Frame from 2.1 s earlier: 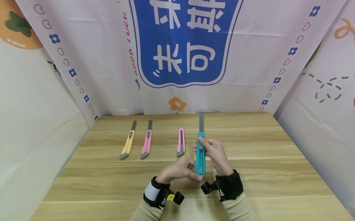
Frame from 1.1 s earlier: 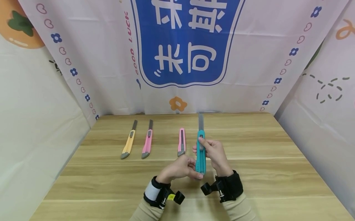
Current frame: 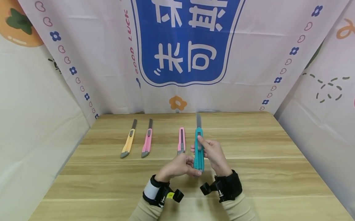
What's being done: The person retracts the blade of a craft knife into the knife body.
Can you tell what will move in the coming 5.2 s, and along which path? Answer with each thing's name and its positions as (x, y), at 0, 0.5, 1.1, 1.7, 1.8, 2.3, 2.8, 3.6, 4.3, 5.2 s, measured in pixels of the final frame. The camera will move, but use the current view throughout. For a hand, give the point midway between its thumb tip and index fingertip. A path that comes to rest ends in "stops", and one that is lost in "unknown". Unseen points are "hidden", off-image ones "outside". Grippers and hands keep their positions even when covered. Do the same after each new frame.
teal craft knife: (199, 150) (199, 150) (199, 150) (199, 149) (199, 149) (199, 149) (197, 148) (191, 146) (192, 146) (196, 141)
left hand: (196, 171) (196, 172) (196, 172) (195, 170) (195, 170) (195, 170) (194, 170) (188, 166) (189, 167) (191, 162)
right hand: (191, 140) (191, 140) (191, 140) (191, 141) (191, 141) (190, 141) (189, 140) (184, 140) (185, 140) (189, 135)

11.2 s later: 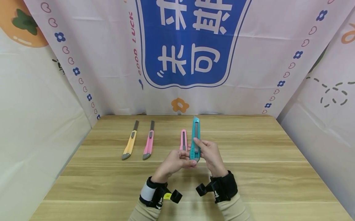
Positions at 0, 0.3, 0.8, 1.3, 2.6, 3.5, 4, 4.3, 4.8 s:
left hand: (191, 160) (191, 160) (190, 161) (190, 160) (189, 158) (190, 154) (192, 149) (190, 148) (187, 148)

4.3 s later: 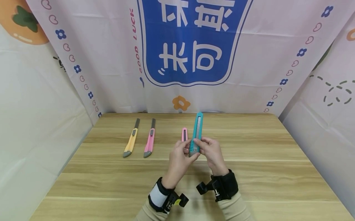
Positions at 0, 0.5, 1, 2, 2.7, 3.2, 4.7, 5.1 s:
teal craft knife: (197, 134) (195, 135) (183, 132) (167, 140) stops
pink craft knife: (150, 142) (150, 142) (150, 142) (150, 142) (150, 142) (150, 142) (150, 139) (153, 135)
left hand: (191, 146) (188, 146) (176, 141) (162, 150) (161, 150) (162, 152) (146, 148) (148, 143)

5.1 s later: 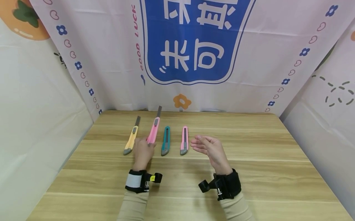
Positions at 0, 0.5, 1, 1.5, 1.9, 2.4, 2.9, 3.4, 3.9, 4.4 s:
pink craft knife: (153, 133) (162, 129) (174, 130) (191, 135) (196, 137) (198, 138) (198, 139) (198, 142) (203, 150) (202, 152)
left hand: (148, 140) (156, 138) (167, 140) (182, 147) (187, 149) (192, 149) (189, 153) (192, 160) (196, 170) (196, 173)
right hand: (191, 137) (191, 137) (191, 137) (190, 136) (192, 136) (195, 136) (195, 137) (195, 137) (198, 132) (197, 133)

